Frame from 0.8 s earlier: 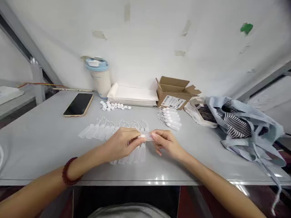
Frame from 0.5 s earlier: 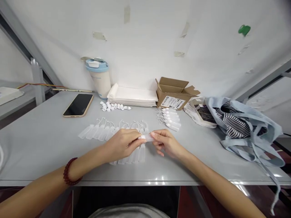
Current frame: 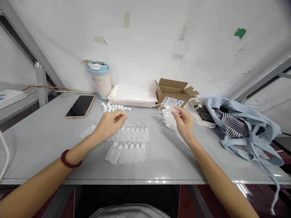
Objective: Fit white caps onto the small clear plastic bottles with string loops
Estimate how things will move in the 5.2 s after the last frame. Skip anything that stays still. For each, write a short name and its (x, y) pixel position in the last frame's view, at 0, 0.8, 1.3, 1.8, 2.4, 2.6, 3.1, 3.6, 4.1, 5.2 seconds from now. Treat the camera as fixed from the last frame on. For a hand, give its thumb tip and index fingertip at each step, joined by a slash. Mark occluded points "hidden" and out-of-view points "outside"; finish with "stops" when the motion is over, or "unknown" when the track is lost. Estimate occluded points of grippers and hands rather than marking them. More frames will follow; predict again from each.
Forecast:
clear plastic bottle with string loop: (142, 153) (142, 153) (142, 153) (143, 153) (146, 153) (147, 151) (153, 140) (150, 135) (149, 137) (148, 137)
small white cap: hidden hidden hidden hidden (107, 112) (108, 112) (113, 108) (141, 130) (143, 134) (143, 135)
left hand: (128, 116)/(126, 121) (113, 107)/(111, 111) (108, 110)/(109, 107) (111, 112)/(110, 112) (110, 114)/(109, 115) (110, 115)/(109, 115) (116, 111)/(114, 110) (143, 132)/(143, 128) (144, 136)/(142, 134) (146, 140)/(145, 136)
right hand: (174, 112)/(172, 109) (180, 109)/(177, 107) (155, 131)/(158, 137) (142, 152)/(154, 157) (145, 158)/(159, 159) (146, 155)/(159, 157) (150, 141)/(158, 149) (148, 138)/(151, 144) (147, 141)/(145, 138) (149, 136)/(152, 146)

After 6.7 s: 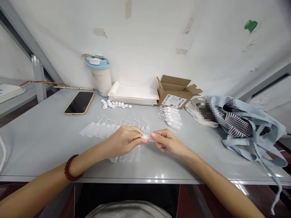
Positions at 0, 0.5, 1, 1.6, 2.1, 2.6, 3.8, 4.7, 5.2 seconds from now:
clear plastic bottle with string loop: (149, 138) (150, 134) (148, 134) (147, 133) (176, 110) stops
clear plastic bottle with string loop: (136, 153) (136, 153) (136, 153) (136, 153) (136, 153) (136, 153) (137, 153) (141, 152) (145, 144)
small white cap: (145, 137) (143, 132) (143, 134) (143, 133) (169, 109) (169, 109) hidden hidden hidden
small white cap: hidden hidden hidden hidden hidden hidden (106, 107) (122, 110) (137, 128)
left hand: (147, 140)/(147, 147) (146, 132)/(142, 143) (142, 136)/(135, 145) (142, 136)/(139, 139) (119, 108)/(121, 110) (109, 103)/(110, 104) (105, 110)/(107, 111) (125, 113)/(121, 109) (138, 131)/(138, 125)
right hand: (151, 134)/(155, 146) (152, 137)/(147, 132) (151, 133)/(148, 139) (151, 130)/(157, 140) (177, 109)/(176, 109) (179, 109)/(178, 109) (140, 148)/(155, 154) (140, 153)/(152, 159) (143, 146)/(154, 154)

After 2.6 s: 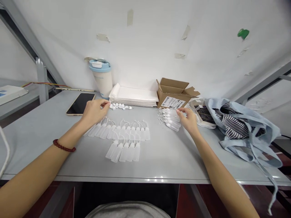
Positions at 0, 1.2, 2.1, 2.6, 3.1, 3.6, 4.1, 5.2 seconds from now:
clear plastic bottle with string loop: (136, 153) (136, 153) (141, 152) (144, 145) (147, 139) stops
small white cap: hidden (106, 108) (122, 111) (137, 128) (143, 132) stops
left hand: (110, 104)/(110, 105) (105, 111)/(107, 112) (125, 114)/(122, 110) (138, 131)/(138, 126) (145, 134)/(143, 131) (144, 134)/(142, 132) (143, 133)/(139, 134) (143, 135)/(143, 133)
right hand: (177, 111)/(177, 111) (140, 148)/(154, 154) (140, 154)/(151, 159) (143, 146)/(153, 154) (144, 142)/(152, 150) (145, 141)/(151, 145) (145, 141)/(149, 144) (144, 143)/(148, 151)

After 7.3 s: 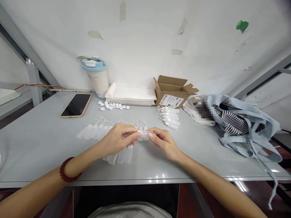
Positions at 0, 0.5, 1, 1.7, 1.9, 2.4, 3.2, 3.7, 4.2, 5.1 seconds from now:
clear plastic bottle with string loop: (144, 134) (144, 131) (172, 106) (171, 109) (171, 109) hidden hidden hidden hidden hidden
clear plastic bottle with string loop: (128, 154) (128, 154) (128, 154) (128, 154) (128, 154) (128, 154) (130, 153) (136, 150) (140, 150) (146, 136)
small white cap: (140, 133) (139, 130) (167, 104) (166, 108) (166, 108) hidden hidden hidden hidden hidden
small white cap: hidden hidden hidden hidden hidden hidden (104, 111) (106, 111) (115, 110) (136, 132)
left hand: (141, 134)/(136, 144) (141, 133)/(141, 134) (128, 115)/(128, 114) (110, 104)/(111, 102) (107, 102)/(107, 101) (103, 108)/(103, 107) (106, 113)/(106, 112) (110, 114)/(107, 111) (119, 111)/(115, 112) (140, 138)/(135, 134)
right hand: (148, 134)/(144, 138) (148, 132)/(146, 135) (173, 108)/(172, 105) (178, 107)/(174, 106) (177, 106)/(173, 106) (171, 111)/(168, 110) (134, 159)/(127, 156) (135, 156)/(136, 154) (137, 154)/(146, 153) (143, 140)/(148, 139)

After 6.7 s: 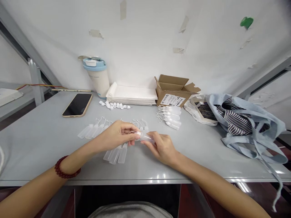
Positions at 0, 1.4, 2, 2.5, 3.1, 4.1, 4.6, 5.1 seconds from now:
right hand: (143, 143)/(147, 137) (145, 139)/(147, 136) (144, 143)/(146, 137) (147, 140)/(146, 133) (147, 136)/(146, 140) (147, 135)/(150, 144) (149, 131)/(152, 146) (147, 134)/(154, 146)

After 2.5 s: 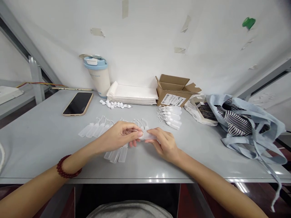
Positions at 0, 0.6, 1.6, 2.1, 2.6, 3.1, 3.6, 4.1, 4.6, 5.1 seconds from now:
clear plastic bottle with string loop: (147, 136) (147, 135) (147, 136) (147, 137) (146, 136) (148, 137) (178, 111) (176, 110) hidden hidden
small white cap: (141, 134) (142, 135) (143, 134) (144, 135) (142, 134) (144, 135) (173, 108) (172, 109) hidden hidden
left hand: (144, 134)/(143, 137) (141, 138)/(142, 138) (141, 138)/(142, 138) (141, 138)/(144, 137) (142, 136)/(142, 139) (143, 139)/(144, 138) (108, 104)/(110, 104) (111, 108)/(116, 106) (113, 110)/(115, 111) (115, 110)/(117, 110)
right hand: (147, 139)/(146, 133) (147, 136)/(147, 139) (148, 135)/(150, 144) (150, 131)/(152, 145) (148, 134)/(155, 145) (148, 132)/(157, 145) (176, 110)/(176, 111) (176, 112)/(173, 112) (133, 167)/(127, 154) (128, 173)/(125, 159)

